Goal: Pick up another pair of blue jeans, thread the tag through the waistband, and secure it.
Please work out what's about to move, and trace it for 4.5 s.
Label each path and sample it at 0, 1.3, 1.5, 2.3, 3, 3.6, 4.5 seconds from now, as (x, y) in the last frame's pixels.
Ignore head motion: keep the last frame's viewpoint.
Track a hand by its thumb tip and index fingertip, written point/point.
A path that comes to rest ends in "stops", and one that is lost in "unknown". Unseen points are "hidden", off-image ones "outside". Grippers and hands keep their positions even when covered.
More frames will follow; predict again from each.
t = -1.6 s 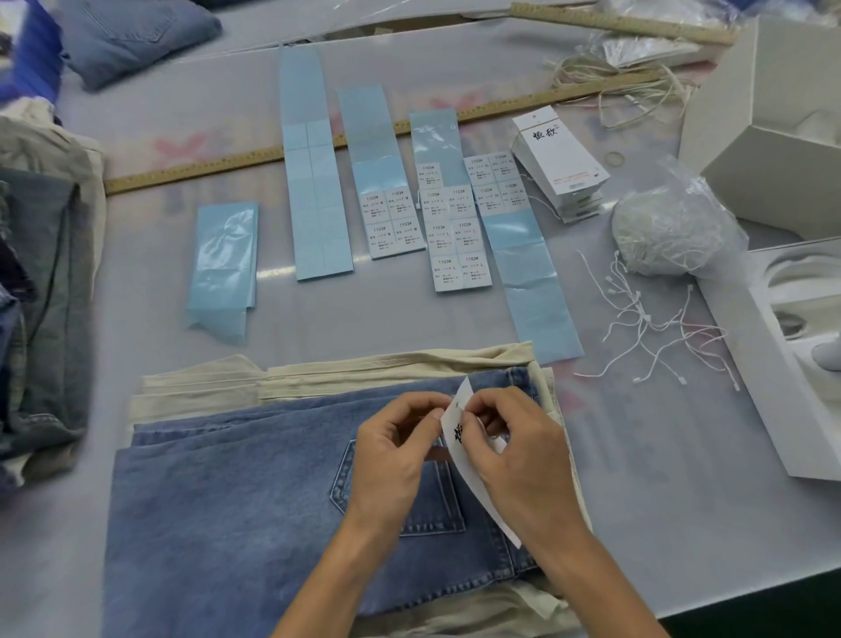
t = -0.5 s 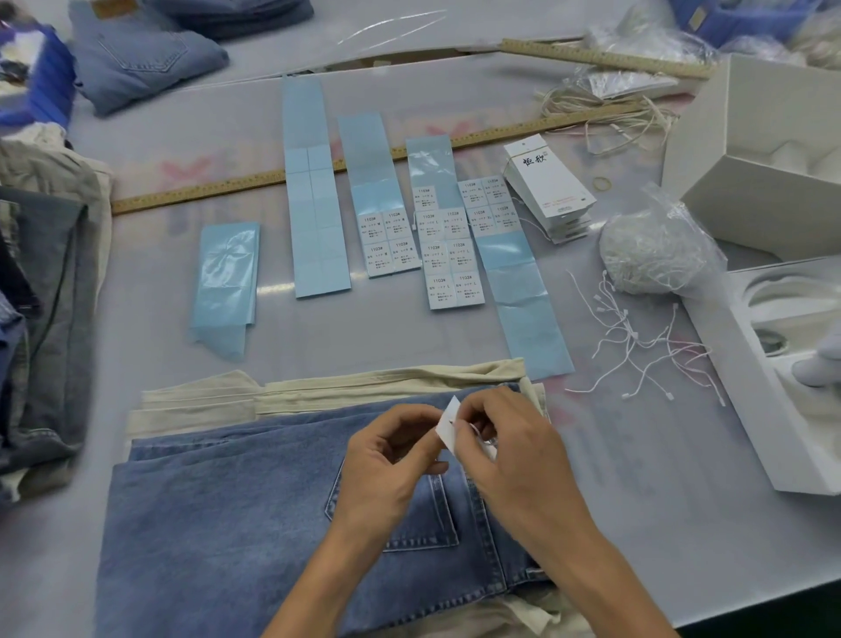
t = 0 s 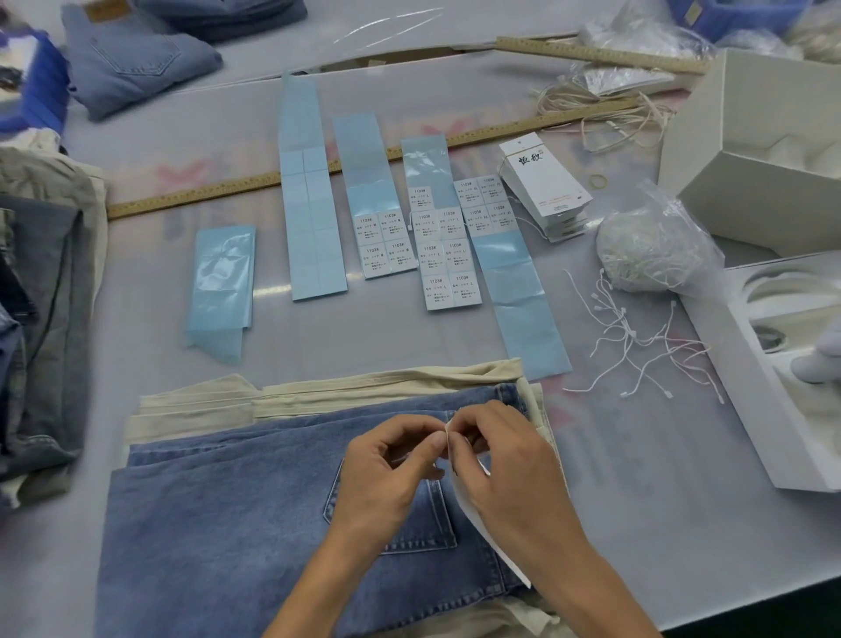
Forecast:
white hang tag: (476, 516) (618, 522) (615, 520) (566, 388) (542, 399) (532, 437) (546, 433)
white tag string: (447, 428) (488, 424) (490, 427) (471, 387) (461, 383) (513, 429) (483, 429)
left hand: (443, 434)/(451, 428) (468, 419)/(482, 420) (476, 425)/(486, 419) (430, 363)/(438, 364) (429, 357)/(422, 343) (500, 418)/(512, 413) (467, 426)/(476, 417)
right hand: (453, 429)/(449, 437) (491, 437)/(489, 430) (490, 436)/(488, 427) (537, 470)/(563, 409) (503, 433)/(506, 433) (519, 441)/(521, 430) (514, 442)/(515, 435)

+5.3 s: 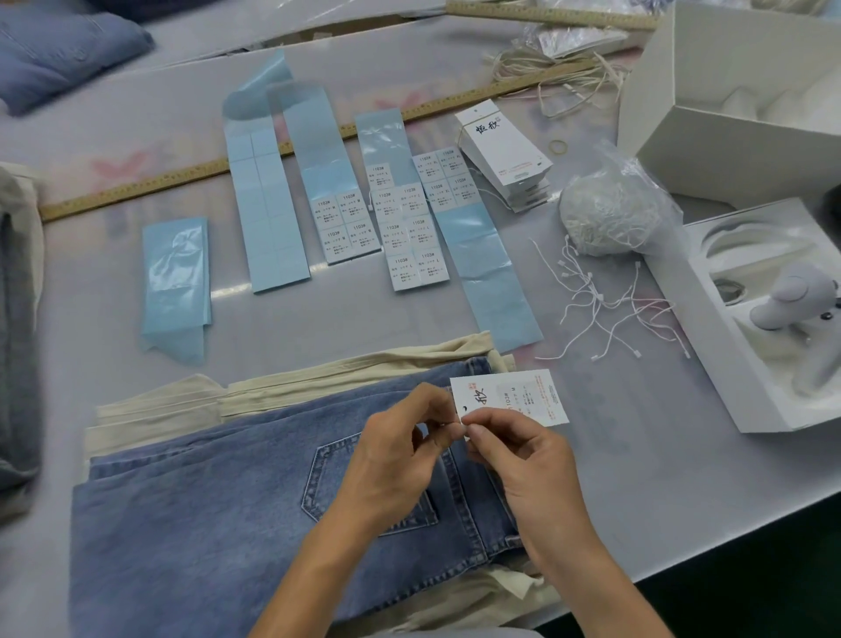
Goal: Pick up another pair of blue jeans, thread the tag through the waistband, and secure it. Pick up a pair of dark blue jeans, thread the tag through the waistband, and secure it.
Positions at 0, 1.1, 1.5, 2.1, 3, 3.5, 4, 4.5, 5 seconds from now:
white hang tag: (510, 397) (506, 411) (413, 487) (336, 483) hidden hidden hidden hidden hidden
white tag string: (461, 421) (456, 415) (454, 413) (394, 425) hidden hidden hidden hidden hidden
blue jeans with camouflage pocket flap: hidden hidden outside outside outside (166, 446) (327, 469) (318, 466) (336, 453)
left hand: (462, 427)/(454, 410) (423, 413)/(420, 405) (397, 489)/(380, 483) (229, 478)/(225, 437) outside outside (83, 298)/(136, 273) (351, 346)/(350, 313) (145, 544)/(109, 548)
right hand: (468, 429)/(463, 416) (509, 387)/(512, 381) (434, 497)/(446, 489) (348, 459)/(351, 480) outside unknown

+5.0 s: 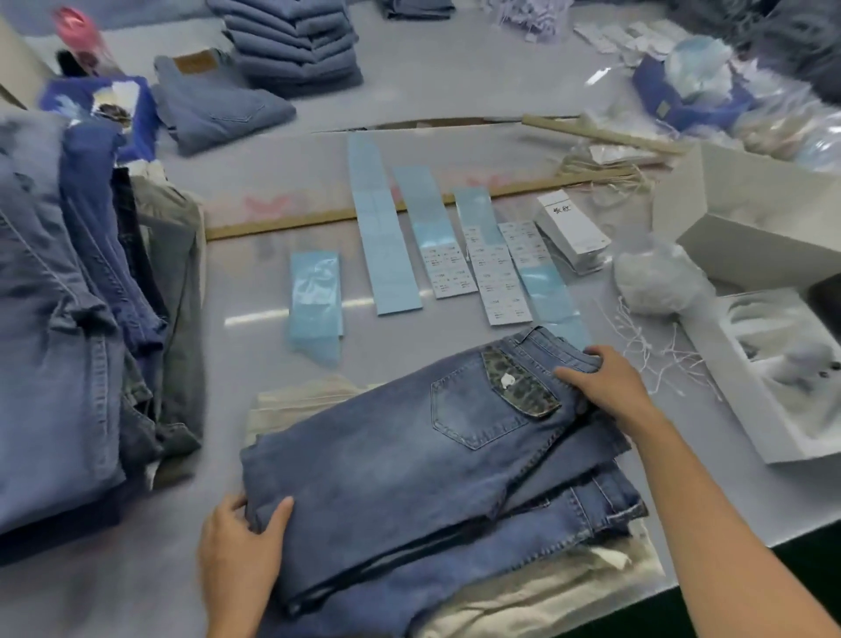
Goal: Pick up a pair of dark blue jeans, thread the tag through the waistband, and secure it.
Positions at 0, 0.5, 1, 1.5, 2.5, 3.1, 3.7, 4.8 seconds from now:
blue jeans with camouflage pocket flap: (420, 460) (443, 459) (428, 489) (419, 486) (429, 513) (427, 509) (441, 498) (433, 492)
left hand: (294, 512)/(257, 515) (280, 494)/(247, 511) (284, 507)/(252, 498) (619, 401)/(597, 362) (582, 445)/(573, 440) (579, 392)/(574, 388) (578, 384)/(583, 383) (601, 409)/(600, 413)
right hand: (549, 373)/(583, 353) (611, 367)/(623, 348) (607, 435)/(615, 418) (619, 488)/(620, 453) (640, 471)/(622, 468) (597, 436)/(592, 411) (603, 433)/(622, 422) (613, 419)/(608, 400)

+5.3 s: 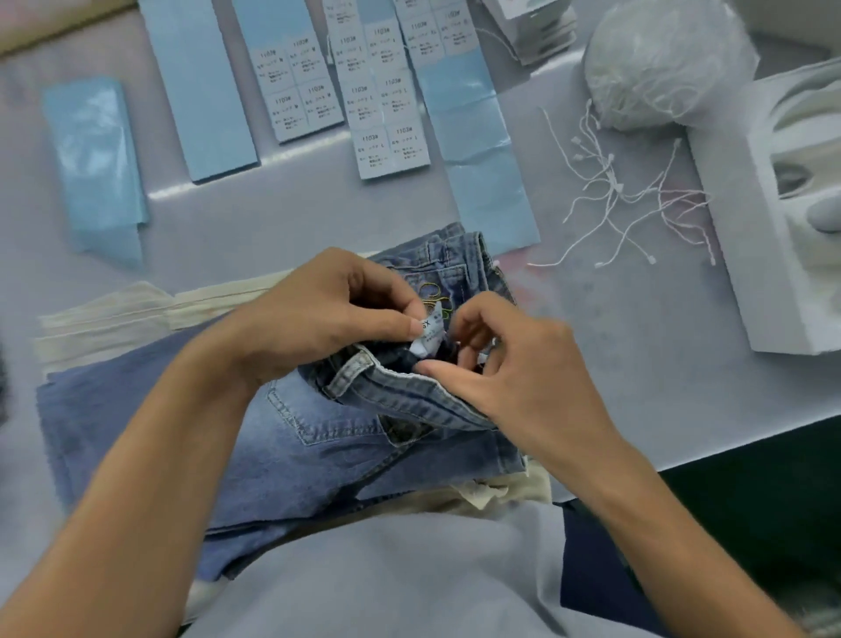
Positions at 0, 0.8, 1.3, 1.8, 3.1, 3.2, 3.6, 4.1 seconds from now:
blue jeans with camouflage pocket flap: (282, 421) (287, 451) (272, 478) (205, 385) (164, 432) (154, 439) (176, 449) (197, 451)
left hand: (423, 335)/(422, 333) (401, 375)/(409, 369) (399, 377)/(423, 354) (421, 374)/(426, 362) (347, 351)/(356, 360) (351, 354)/(360, 364) (344, 368)/(355, 377) (384, 405)/(388, 385)
right hand: (418, 368)/(456, 345) (441, 345)/(442, 380) (408, 380)/(435, 362) (464, 361)/(451, 348) (422, 381)/(417, 375) (428, 382)/(425, 379) (420, 404)/(424, 409) (400, 442)/(424, 370)

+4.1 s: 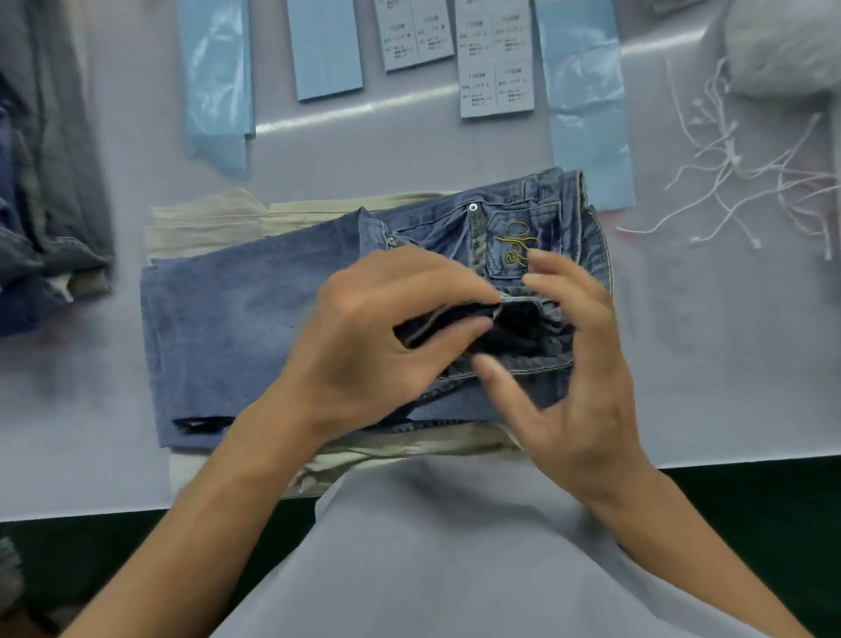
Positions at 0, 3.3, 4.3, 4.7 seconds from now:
blue jeans with camouflage pocket flap: (302, 316) (283, 283) stops
folded blue label backing strip: (215, 79) (245, 204) (272, 155) (269, 122)
left hand: (474, 312)/(481, 293) (225, 269)/(210, 247) (223, 74)/(195, 69) (200, 45)/(191, 51)
right hand: (482, 351)/(519, 285) (218, 160)/(214, 154) (261, 111)/(270, 124) (241, 36)/(261, 82)

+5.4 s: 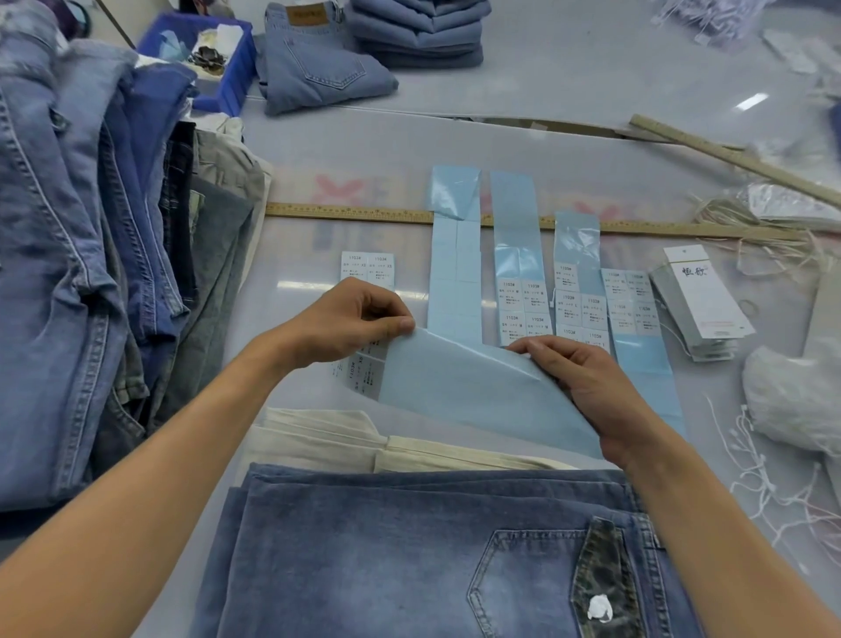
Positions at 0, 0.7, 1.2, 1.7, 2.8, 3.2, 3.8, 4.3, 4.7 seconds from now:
folded blue label backing strip: (467, 388) (458, 415) (456, 421) (461, 422) (446, 416) (440, 391) (408, 330) stops
small white size sticker: hidden hidden hidden (429, 377) (389, 351) (304, 299) (538, 482) (593, 519) (713, 458)
left hand: (409, 324)/(410, 337) (447, 353)/(448, 359) (449, 354)/(447, 368) (432, 361)/(436, 356) (374, 345)/(379, 352) (273, 289)/(280, 295) (484, 504)/(509, 472) (574, 549)/(590, 525) (645, 378)/(650, 375)
right hand: (528, 340)/(506, 350) (442, 365)/(444, 364) (445, 372)/(451, 378) (444, 373)/(442, 375) (439, 358)/(434, 366) (466, 346)/(461, 320) (561, 516)/(540, 502) (592, 534)/(594, 548) (727, 478)/(719, 478)

